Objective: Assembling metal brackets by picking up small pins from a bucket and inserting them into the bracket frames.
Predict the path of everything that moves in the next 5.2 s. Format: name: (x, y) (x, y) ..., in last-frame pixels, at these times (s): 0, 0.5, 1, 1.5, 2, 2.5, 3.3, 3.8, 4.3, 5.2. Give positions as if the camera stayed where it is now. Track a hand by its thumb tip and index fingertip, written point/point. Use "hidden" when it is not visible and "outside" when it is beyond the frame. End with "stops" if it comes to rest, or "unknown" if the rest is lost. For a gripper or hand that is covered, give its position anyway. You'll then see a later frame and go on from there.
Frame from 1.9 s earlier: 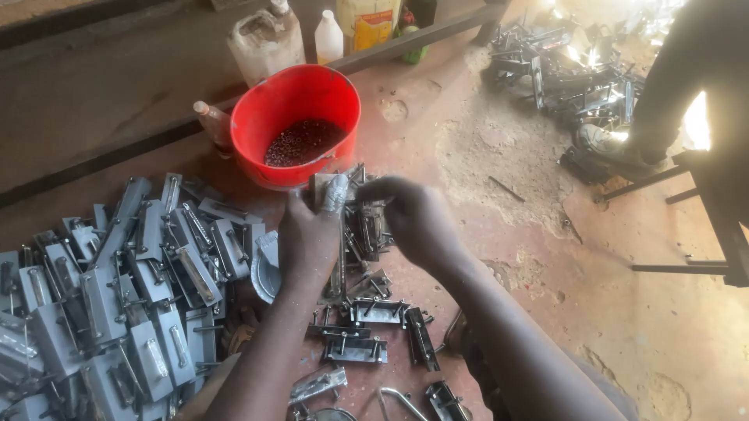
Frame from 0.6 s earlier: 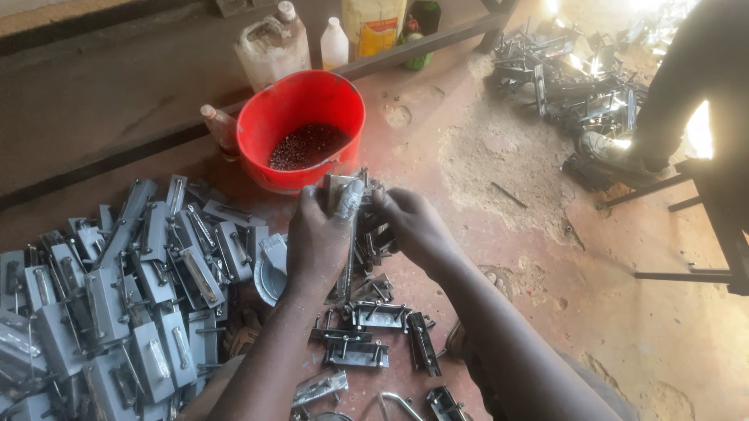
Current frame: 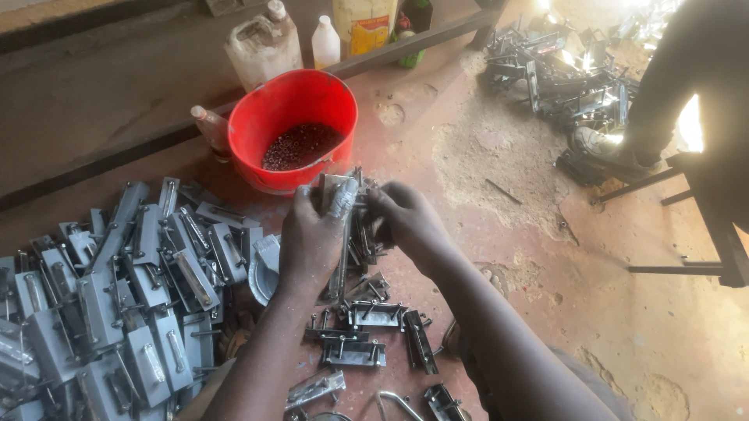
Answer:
long steel bracket with bolts: (339, 236) (333, 236) (340, 240) (300, 230) (304, 231) (302, 231) (297, 227) (299, 225) (282, 220) (262, 217)
left hand: (349, 179)/(326, 187) (340, 178)/(325, 190) (355, 176)/(345, 186) (269, 154)/(280, 178) (276, 158)/(281, 180) (276, 156)/(279, 175) (272, 156)/(275, 172) (275, 154)/(276, 172) (233, 151)/(270, 172) (215, 162)/(263, 171)
right hand: (368, 192)/(367, 202) (366, 182)/(361, 194) (365, 184)/(358, 202) (331, 234)/(331, 238) (338, 213)/(339, 218) (332, 235)/(337, 237) (330, 233)/(332, 224) (337, 232)/(339, 236) (332, 230)/(330, 256) (337, 235)/(315, 234)

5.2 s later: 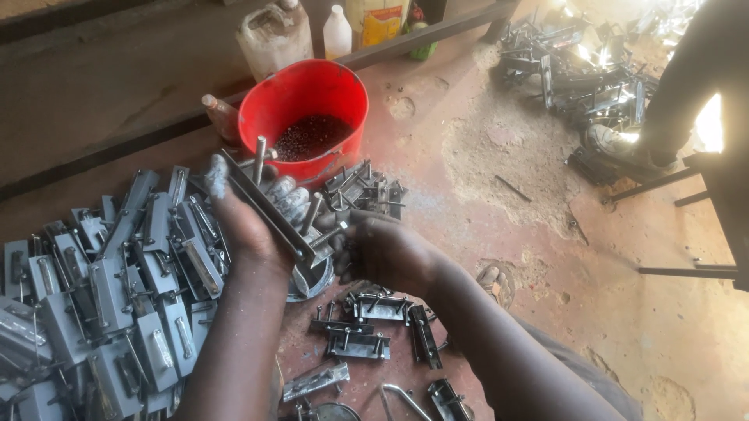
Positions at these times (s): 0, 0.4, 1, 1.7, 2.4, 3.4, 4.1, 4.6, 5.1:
long steel bracket with bolts: (272, 208) (282, 210) (292, 208) (285, 208) (287, 209) (338, 236) (344, 243) stops
left hand: (226, 151)/(273, 162) (233, 149)/(279, 157) (244, 149)/(293, 164) (240, 153)/(275, 157) (240, 148)/(276, 156) (353, 146)/(363, 165) (342, 165)/(358, 172) (352, 164)/(367, 160) (349, 168)/(359, 168)
right hand: (346, 228)/(324, 227) (349, 219)/(332, 230) (347, 226)/(337, 226) (346, 232)/(343, 230) (346, 228)/(342, 227) (382, 181)/(372, 181) (386, 185)/(384, 183) (382, 176)/(369, 183) (377, 184)/(366, 195)

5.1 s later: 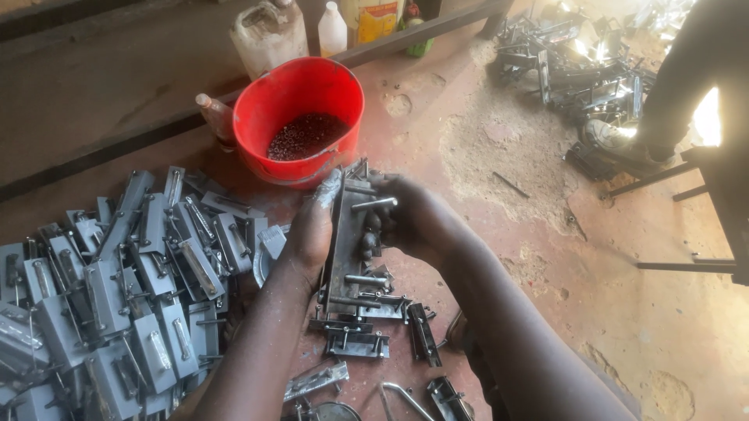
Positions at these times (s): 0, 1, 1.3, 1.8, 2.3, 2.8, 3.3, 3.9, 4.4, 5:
long steel bracket with bolts: (345, 243) (344, 242) (340, 268) hidden hidden hidden hidden hidden hidden hidden
dark steel bracket with bolts: hidden hidden hidden hidden hidden hidden (381, 235) (381, 206) (396, 167) (375, 231)
left hand: (345, 167)/(355, 166) (317, 175)/(322, 172) (357, 228)/(354, 238) (274, 157)/(292, 176) (252, 153)/(277, 173) (271, 160)/(294, 173) (294, 167)/(308, 181) (287, 160)/(305, 174) (394, 217)/(325, 147) (403, 197)/(403, 187)
right hand: (373, 183)/(362, 193) (381, 181)/(370, 178) (414, 169)/(410, 166) (380, 260)/(379, 262) (359, 180)/(368, 173) (419, 229)/(421, 228) (392, 255)/(390, 234) (393, 221)/(406, 213) (396, 157)/(411, 174) (388, 187)/(388, 175)

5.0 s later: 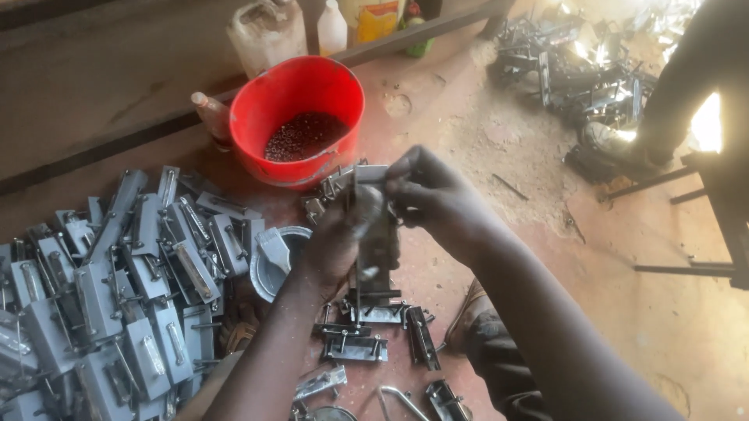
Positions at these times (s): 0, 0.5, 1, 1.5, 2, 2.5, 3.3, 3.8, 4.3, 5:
dark steel bracket with bolts: (373, 234) (356, 241) (359, 240) (358, 255) (369, 212) stops
shiny steel bracket with bolts: (378, 315) (378, 315) (378, 315) (378, 315) (378, 315) (378, 315) (375, 312) (375, 270) (361, 241) (331, 244)
left hand: (404, 201)/(403, 190) (383, 185)/(387, 176) (364, 159)/(371, 173) (363, 226)/(327, 220) (279, 158)/(286, 167) (235, 158)/(256, 170) (280, 158)/(305, 174) (286, 158)/(313, 177) (337, 148)/(364, 166) (310, 174)/(327, 184)
right hand: (388, 190)/(387, 178) (366, 172)/(368, 166) (372, 162)/(370, 193) (392, 152)/(387, 167) (381, 240)/(386, 252) (351, 180)/(353, 167) (374, 319)/(366, 309) (374, 262)/(369, 243) (366, 210)/(373, 180) (366, 180)/(365, 202)

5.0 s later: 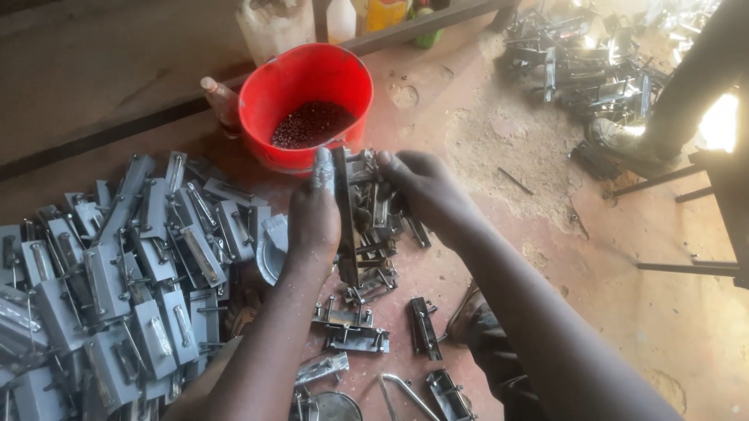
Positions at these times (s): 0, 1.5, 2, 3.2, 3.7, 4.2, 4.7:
shiny steel bracket with bolts: (346, 218) (346, 214) (345, 213) (293, 193) (306, 193) (295, 193) (299, 194)
left hand: (326, 150)/(340, 163) (322, 153)/(331, 159) (327, 151)/(332, 153) (256, 130)/(292, 142) (264, 132)/(300, 144) (253, 129)/(291, 145) (255, 135)/(292, 146)
right hand: (379, 159)/(377, 183) (373, 162)/(363, 174) (367, 167)/(357, 163) (355, 213)/(345, 194) (345, 200)/(350, 216) (345, 200)/(336, 187) (356, 211)/(351, 206)

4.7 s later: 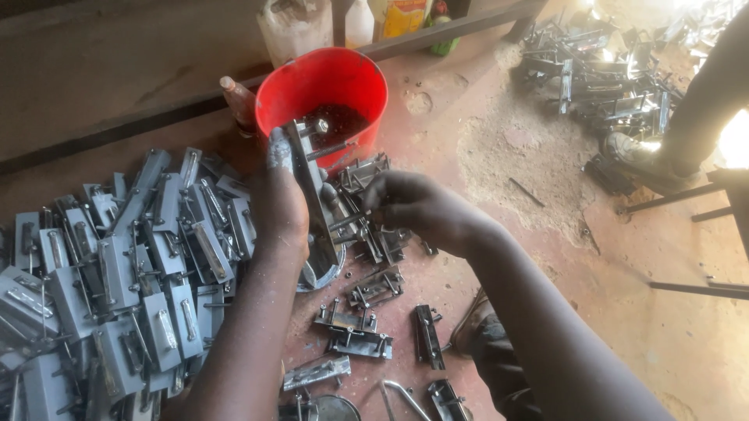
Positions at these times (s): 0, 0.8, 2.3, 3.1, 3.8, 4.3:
left hand: (271, 134)/(306, 147) (279, 133)/(302, 142) (245, 106)/(269, 115) (309, 129)/(283, 143) (303, 126)/(281, 132) (316, 132)/(284, 135)
right hand: (366, 214)/(362, 208) (367, 197)/(362, 204) (371, 180)/(363, 207) (351, 205)/(350, 216) (352, 222)/(344, 205) (354, 211)/(354, 218)

